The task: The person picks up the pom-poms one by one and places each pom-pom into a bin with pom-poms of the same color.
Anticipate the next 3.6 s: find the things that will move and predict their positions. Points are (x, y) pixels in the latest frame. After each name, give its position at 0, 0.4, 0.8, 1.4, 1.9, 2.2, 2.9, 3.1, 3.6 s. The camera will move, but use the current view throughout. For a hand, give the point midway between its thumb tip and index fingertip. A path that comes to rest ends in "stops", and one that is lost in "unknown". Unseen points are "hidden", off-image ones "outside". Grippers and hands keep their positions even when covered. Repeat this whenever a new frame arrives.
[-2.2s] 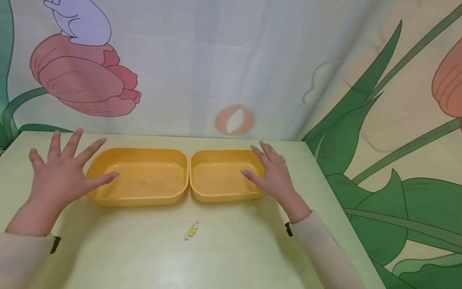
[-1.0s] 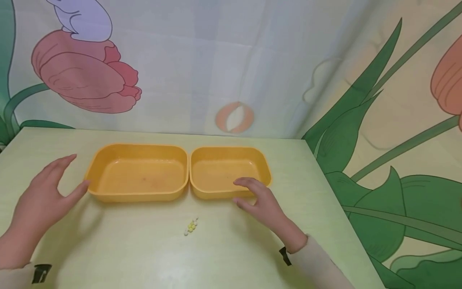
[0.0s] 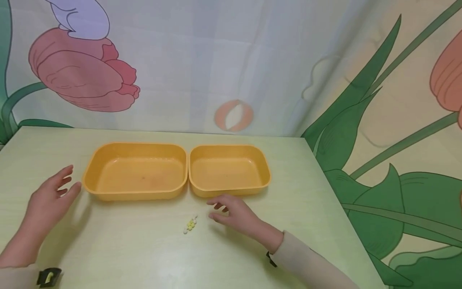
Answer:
white pom-pom: (196, 217) (196, 217) (196, 217) (196, 217) (196, 215) (197, 214) (198, 211) (199, 206) (205, 183)
right hand: (210, 204) (205, 207) (202, 209) (199, 210) (199, 210) (199, 209) (201, 207) (202, 204) (208, 182)

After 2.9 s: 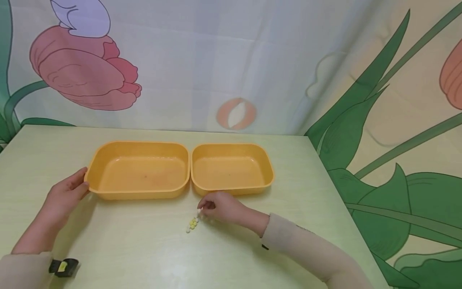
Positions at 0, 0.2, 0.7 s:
white pom-pom: (200, 210) (201, 206) (207, 183)
right hand: (203, 206) (204, 203) (210, 182)

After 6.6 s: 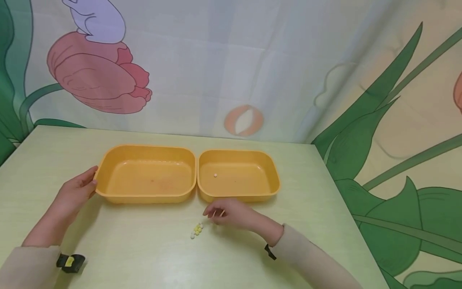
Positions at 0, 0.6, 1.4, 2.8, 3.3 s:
white pom-pom: (200, 224) (200, 224) (200, 222) (207, 196) (214, 174)
right hand: (209, 213) (205, 216) (203, 216) (210, 194) (215, 173)

